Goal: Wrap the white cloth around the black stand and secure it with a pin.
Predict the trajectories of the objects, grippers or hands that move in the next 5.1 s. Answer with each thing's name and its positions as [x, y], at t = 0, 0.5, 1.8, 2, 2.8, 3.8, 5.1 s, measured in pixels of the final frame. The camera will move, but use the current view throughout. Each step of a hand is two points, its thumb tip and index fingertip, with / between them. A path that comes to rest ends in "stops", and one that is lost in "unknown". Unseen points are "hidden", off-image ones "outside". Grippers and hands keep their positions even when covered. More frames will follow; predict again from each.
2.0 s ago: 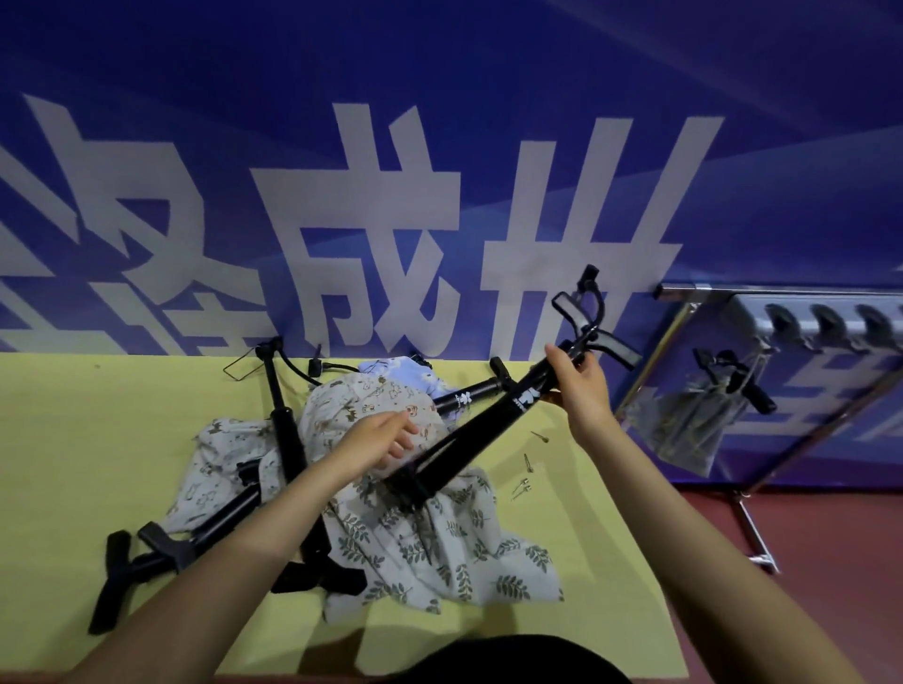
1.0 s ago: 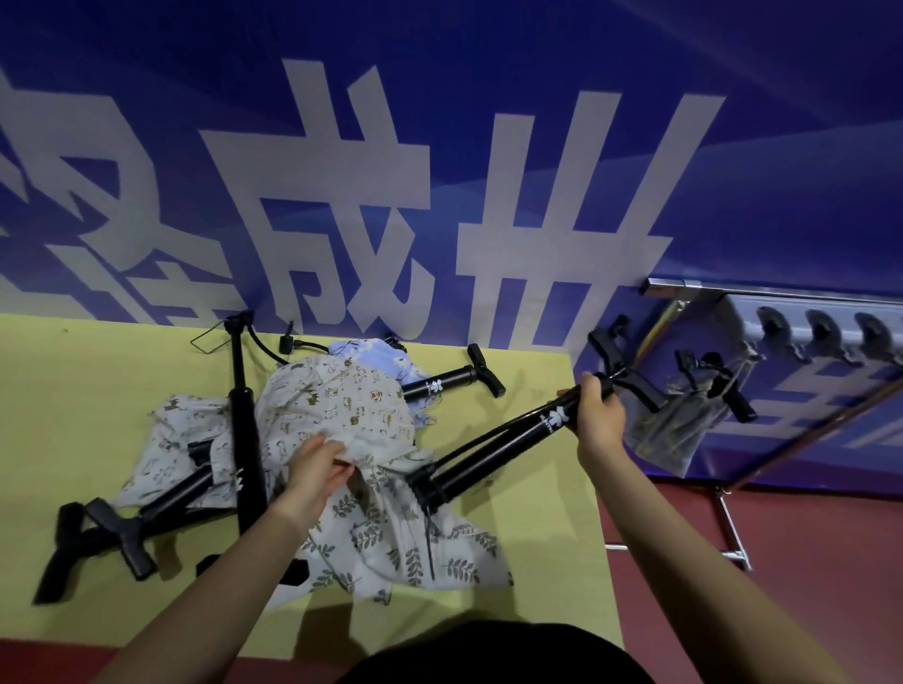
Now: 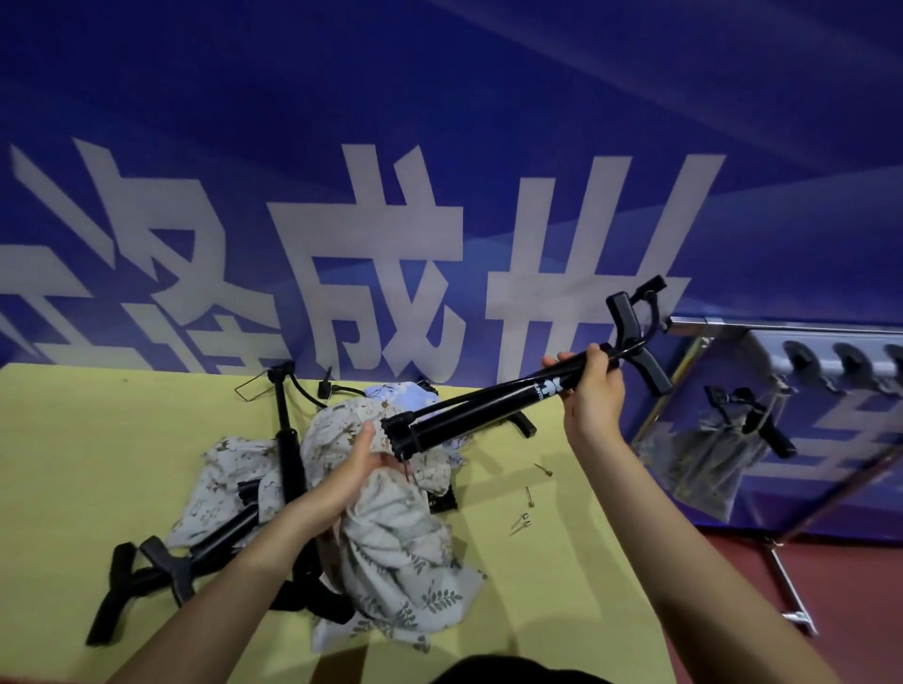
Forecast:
black hand pump: [508, 399] [505, 409] [529, 399] [542, 396] [532, 428] [441, 397] [406, 392]
white leaf-print drawstring bag: [399, 543] [415, 545] [430, 539] [427, 543] [409, 548] [429, 560] [421, 516]
left hand: [375, 417]/[409, 471] [420, 412]/[423, 421] [425, 434]/[433, 433] [432, 468]/[431, 438] [406, 451]/[405, 447] [408, 394]/[424, 391] [410, 386]/[423, 386]
right hand: [590, 350]/[584, 354] [580, 361]/[572, 364] [485, 415]/[470, 425] [498, 419]/[484, 429] [484, 454]/[483, 460] [455, 439]/[431, 430] [453, 464]/[476, 469]

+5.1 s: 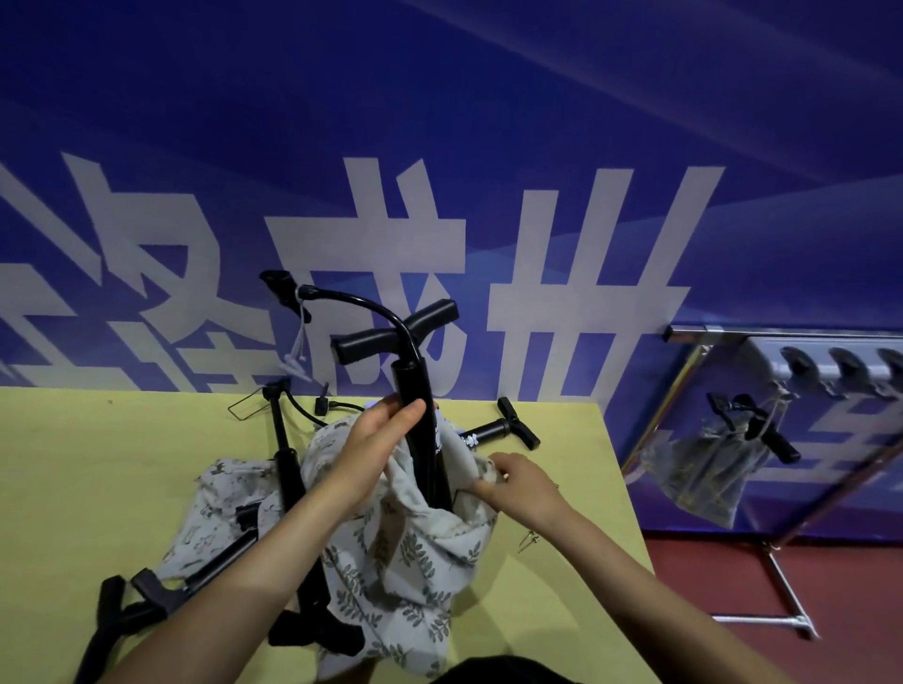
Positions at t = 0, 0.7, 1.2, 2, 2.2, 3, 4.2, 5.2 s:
black hand pump: [418, 409] [433, 448] [473, 442] [475, 445] [472, 449] [482, 446] [464, 437] [464, 427]
white leaf-print drawstring bag: [437, 539] [448, 516] [461, 521] [467, 524] [469, 529] [476, 524] [473, 521] [490, 507]
left hand: [424, 403]/[434, 402] [442, 491]/[420, 479] [423, 477]/[423, 457] [399, 417]/[396, 415] [397, 408]/[409, 414] [409, 424]/[395, 464] [452, 417]/[447, 368] [446, 412]/[448, 377]
right hand: [463, 481]/[487, 485] [480, 398]/[470, 398] [502, 402]/[497, 415] [500, 420]/[498, 422] [496, 422]/[495, 423] [511, 415]/[508, 421] [493, 437]/[483, 414] [564, 430]/[572, 446]

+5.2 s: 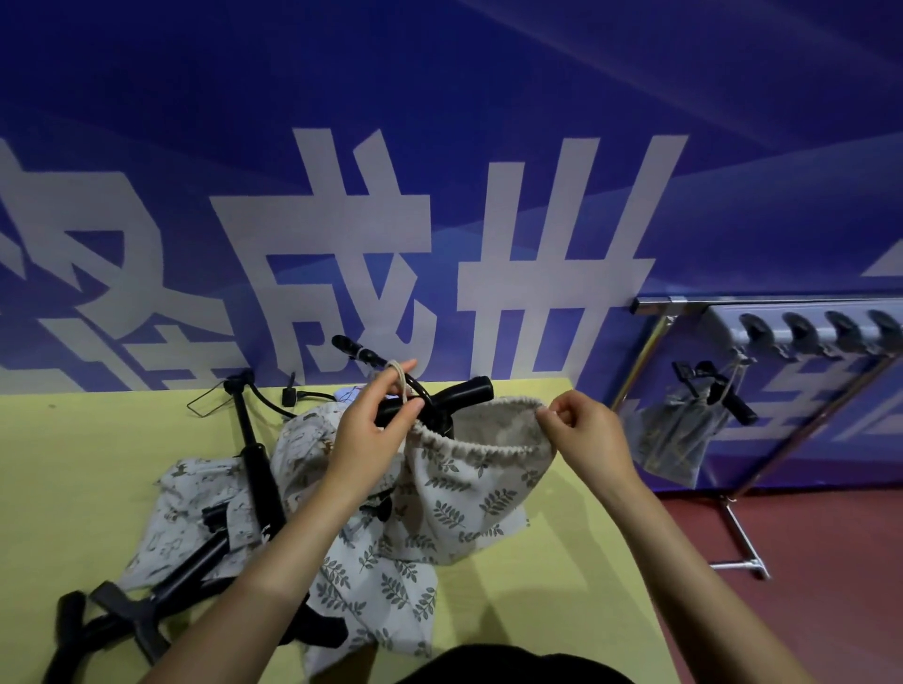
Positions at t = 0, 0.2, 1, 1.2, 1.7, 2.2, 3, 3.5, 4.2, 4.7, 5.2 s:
black hand pump: [439, 412] [448, 419] [462, 421] [466, 425] [487, 426] [501, 436] [513, 441] [493, 425] [524, 402] [768, 347] [893, 393]
white leaf-print drawstring bag: [468, 491] [475, 491] [483, 506] [486, 507] [499, 505] [501, 520] [511, 512] [490, 497] [537, 473] [773, 415] [878, 431]
left hand: [419, 398]/[420, 362] [432, 403]/[434, 367] [448, 411]/[454, 392] [451, 418]/[459, 403] [476, 416]/[483, 404] [485, 425]/[491, 414] [510, 415]/[522, 407] [459, 376]/[502, 353] [511, 298]/[529, 294] [780, 291]/[768, 297] [867, 359]/[864, 374]
right hand: [539, 409]/[547, 423] [547, 398]/[536, 409] [514, 395]/[502, 381] [517, 402]/[507, 388] [525, 378]/[517, 381] [540, 411]/[537, 411] [538, 388]/[529, 393] [495, 397]/[486, 389] [542, 327]/[537, 337] [842, 259]/[816, 257] [875, 332]/[895, 339]

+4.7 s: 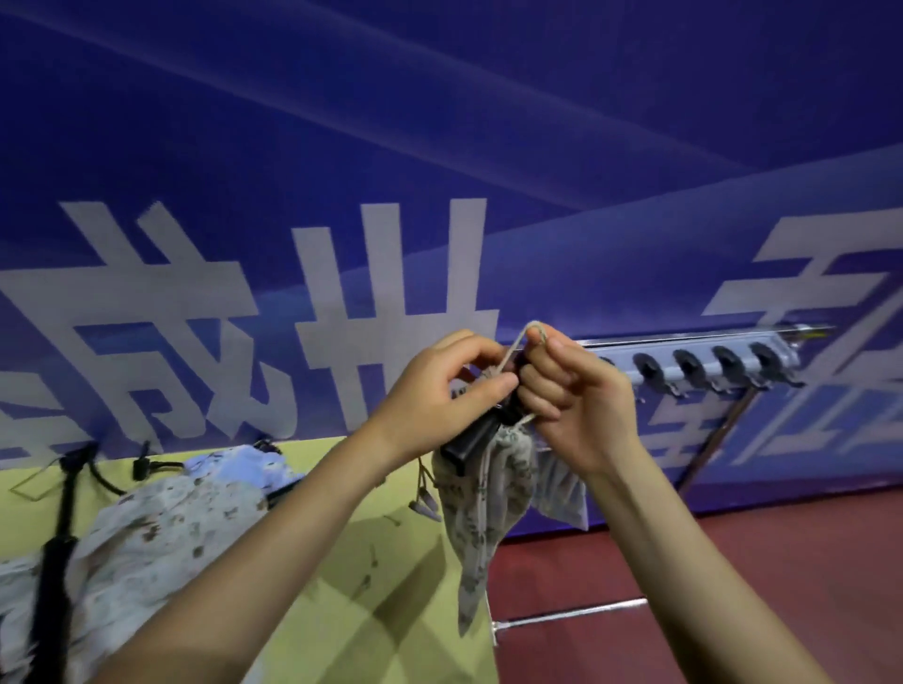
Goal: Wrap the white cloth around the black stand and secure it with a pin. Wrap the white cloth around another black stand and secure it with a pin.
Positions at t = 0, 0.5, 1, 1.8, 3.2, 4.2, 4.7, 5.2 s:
black hand pump: [480, 433] [704, 439] [689, 462] [641, 442] [613, 450] stops
white leaf-print drawstring bag: [483, 508] [661, 497] [649, 516] [616, 484] [601, 493] stops
white animal-print drawstring bag: [162, 543] [162, 543] [162, 543] [162, 543] [162, 543] [195, 497] [248, 461] [238, 549]
left hand: [505, 369]/[508, 371] [673, 408]/[671, 425] [667, 434]/[673, 441] [625, 402]/[630, 415] [162, 607]/[156, 603] [89, 423]/[115, 438] [121, 448]/[140, 437] [153, 477]/[203, 474]
right hand: [537, 341]/[517, 339] [683, 380]/[696, 388] [675, 413]/[684, 421] [636, 404]/[640, 408] [293, 547]/[300, 555] [244, 459]/[256, 481] [200, 410]/[186, 402] [180, 482]/[189, 502]

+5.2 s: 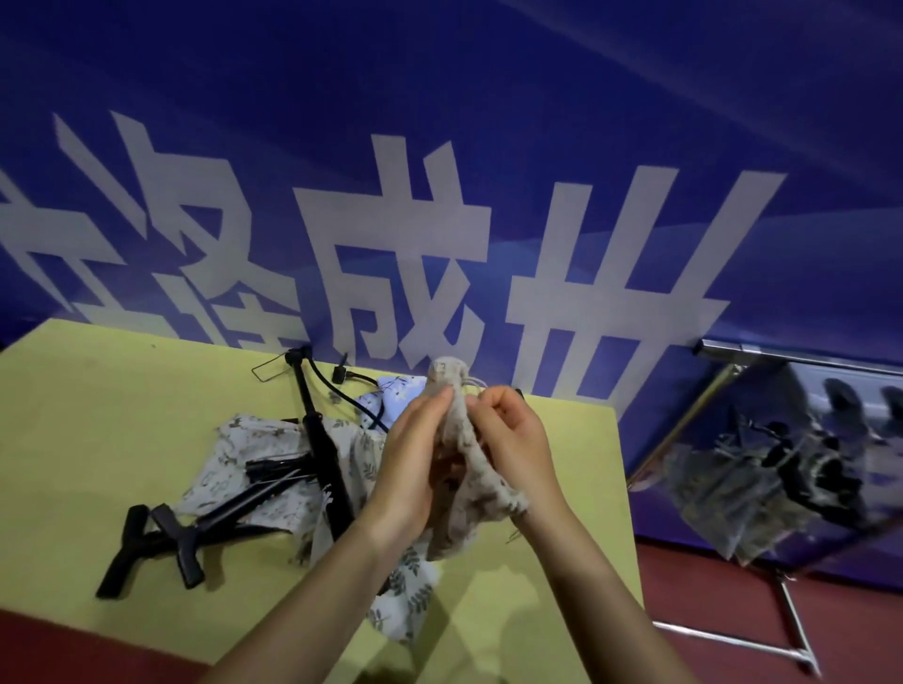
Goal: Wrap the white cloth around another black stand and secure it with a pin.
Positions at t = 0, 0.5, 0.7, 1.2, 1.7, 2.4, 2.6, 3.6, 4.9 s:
white animal-print drawstring bag: [463, 465] [466, 490] [484, 488] [496, 488] [477, 494] [443, 530] [469, 506] [457, 570] [447, 563]
small metal needle pin: hidden hidden hidden hidden hidden hidden hidden [524, 534] [466, 573]
left hand: [450, 389]/[481, 396] [464, 450]/[493, 447] [484, 453]/[518, 455] [494, 454]/[478, 465] [421, 447]/[445, 467] [416, 467]/[421, 464] [395, 485]/[407, 475] [439, 513]/[454, 526] [450, 507]/[463, 518]
right hand: [464, 398]/[475, 417] [487, 464]/[485, 457] [535, 466]/[524, 468] [580, 452]/[559, 446] [551, 469]/[534, 472] [540, 502]/[525, 500] [595, 513]/[541, 478] [533, 534]/[526, 519] [480, 553]/[480, 563]

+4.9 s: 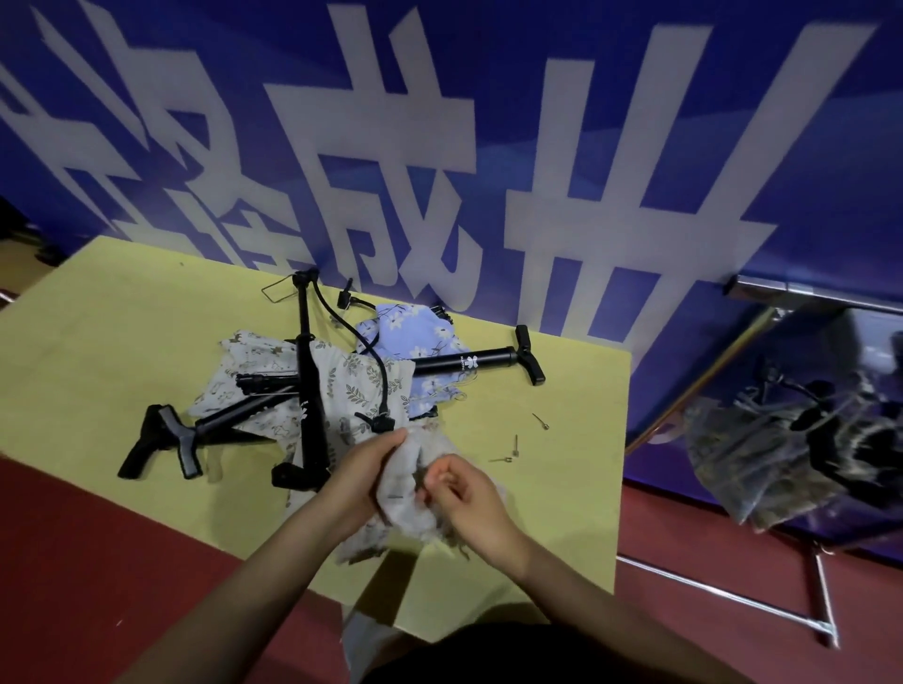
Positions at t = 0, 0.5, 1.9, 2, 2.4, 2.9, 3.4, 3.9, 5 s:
white animal-print drawstring bag: [413, 487] [419, 532] [443, 527] [435, 535] [448, 511] stops
black hand pump with extended shaft: [309, 392] [309, 392] [309, 392] [309, 392] [280, 390] [300, 345] [402, 299] [536, 298] [554, 373]
left hand: [403, 432]/[422, 446] [388, 481]/[420, 483] [333, 428]/[345, 420] [280, 417]/[296, 405] [275, 438]/[284, 442] [284, 389]/[296, 389] [322, 263]/[346, 265] [327, 224]/[336, 244] [325, 178]/[346, 194]
right hand: [431, 480]/[427, 489] [460, 532]/[457, 527] [469, 471]/[463, 488] [451, 459]/[444, 476] [286, 504]/[303, 428] [369, 379]/[361, 365] [543, 342]/[509, 342] [689, 381]/[645, 383] [721, 485]/[667, 477]

